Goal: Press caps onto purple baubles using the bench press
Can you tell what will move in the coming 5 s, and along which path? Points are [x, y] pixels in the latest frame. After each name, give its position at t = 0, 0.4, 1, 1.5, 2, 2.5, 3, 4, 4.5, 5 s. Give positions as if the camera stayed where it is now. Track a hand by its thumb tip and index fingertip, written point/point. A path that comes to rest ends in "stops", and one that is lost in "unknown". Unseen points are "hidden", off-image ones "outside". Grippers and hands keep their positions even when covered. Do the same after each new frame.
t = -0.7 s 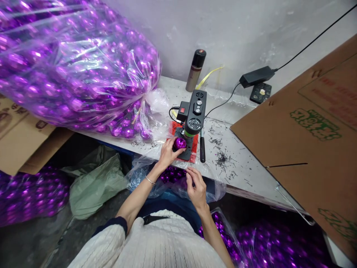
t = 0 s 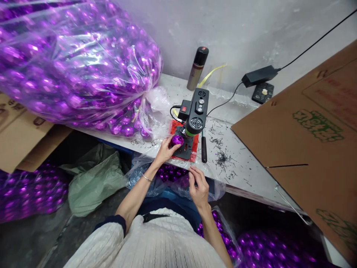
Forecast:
shiny purple bauble: [177, 141] [178, 141] [184, 144] [185, 142] [185, 143] [185, 142] [177, 167] hidden hidden hidden
shiny purple bauble: hidden hidden hidden hidden hidden hidden hidden hidden [157, 140] [166, 149]
black press lever handle: [204, 150] [204, 150] [204, 150] [204, 151] [198, 155] [197, 155] [202, 154] [198, 154] stops
left hand: [180, 145]/[176, 135] [181, 146]/[177, 135] [187, 150]/[184, 136] [188, 149]/[183, 135] [188, 149]/[184, 136] [187, 149]/[184, 136] [181, 174]/[176, 156] [160, 107]/[159, 106] [154, 138]/[158, 136] [167, 149]/[167, 141]
right hand: [191, 176]/[188, 169] [192, 177]/[188, 171] [199, 170]/[197, 162] [194, 157]/[201, 148] [194, 154]/[190, 157] [192, 155]/[189, 158] [201, 145]/[194, 153] [195, 149]/[190, 155] stops

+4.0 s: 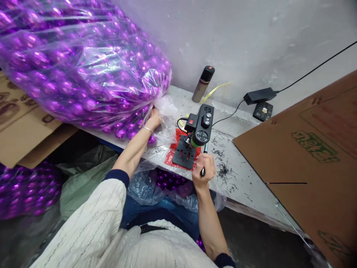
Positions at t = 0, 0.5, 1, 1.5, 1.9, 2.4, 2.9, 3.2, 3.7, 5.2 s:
shiny purple bauble: hidden [163, 147] [170, 157] [172, 154] [176, 149] [183, 149] [186, 152] [187, 152] [187, 152] hidden
left hand: [167, 115]/[165, 114] [160, 145]/[163, 143] [171, 157]/[171, 149] [169, 149]/[172, 151] [174, 145]/[175, 143] [187, 155]/[182, 145] [190, 158]/[187, 147] [190, 158]/[188, 146] [190, 158]/[187, 146] [179, 185]/[179, 176]

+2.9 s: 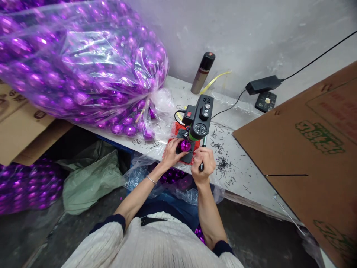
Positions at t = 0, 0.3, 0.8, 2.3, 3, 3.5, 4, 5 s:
shiny purple bauble: hidden hidden hidden hidden [154, 113] [169, 149] [181, 146] [186, 145]
left hand: [188, 152]/[185, 141] [189, 152]/[186, 140] [188, 152]/[186, 140] [177, 179]/[178, 170] [159, 118]/[156, 110] [169, 147]/[171, 141] [185, 152]/[182, 140] [189, 152]/[186, 138]

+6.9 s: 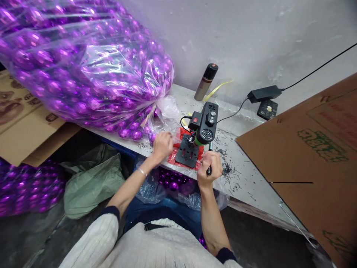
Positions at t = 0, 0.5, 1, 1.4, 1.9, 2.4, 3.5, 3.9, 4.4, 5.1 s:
shiny purple bauble: hidden hidden [159, 136] [175, 142] [184, 145] [191, 150] [191, 150] [190, 152] [179, 183] hidden
black press lever handle: [209, 165] [209, 164] [209, 164] [219, 159] [217, 160] [216, 161] [205, 165] [201, 166] [209, 165] [208, 165]
left hand: [174, 142]/[174, 138] [163, 114]/[161, 111] [163, 139]/[159, 128] [172, 139]/[174, 136] [186, 148]/[182, 139] [192, 156]/[188, 143] [191, 158]/[190, 144] [191, 157]/[190, 144] [184, 190]/[182, 171] [163, 123]/[159, 115]
right hand: [207, 157]/[201, 164] [206, 157]/[200, 163] [206, 157]/[200, 162] [214, 147]/[208, 158] [213, 149]/[206, 158] [212, 151]/[205, 157] [203, 162]/[197, 165] [201, 162]/[195, 165] [208, 156]/[201, 163] [205, 157]/[198, 163]

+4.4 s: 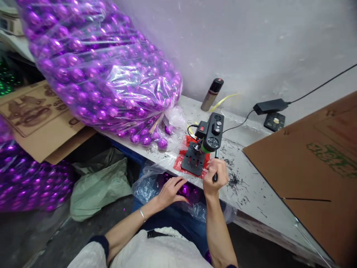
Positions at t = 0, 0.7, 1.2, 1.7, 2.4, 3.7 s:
shiny purple bauble: hidden [165, 127] [182, 152] [189, 156] [196, 157] [196, 157]
black press lever handle: [215, 172] [213, 172] [218, 169] [216, 171] [216, 171] [222, 168]
left hand: [189, 197]/[187, 177] [170, 130]/[167, 122] [180, 150]/[182, 147] [193, 161]/[190, 150] [200, 162]/[197, 152] [200, 162]/[196, 151]

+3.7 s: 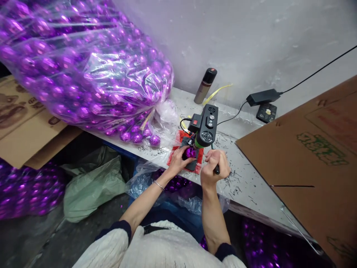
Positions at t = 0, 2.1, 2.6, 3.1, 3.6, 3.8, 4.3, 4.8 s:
shiny purple bauble: hidden hidden [157, 117] [173, 151] [186, 152] [188, 153] [186, 151] [184, 150]
black press lever handle: [216, 165] [210, 163] [209, 165] [208, 167] [209, 168] [209, 167] [209, 167] [218, 163]
right hand: [213, 155]/[204, 161] [206, 158]/[201, 163] [206, 159]/[200, 163] [205, 159]/[199, 163] [203, 160]/[198, 163] [204, 160]/[198, 163] [203, 161]/[199, 165] [212, 152]/[207, 161]

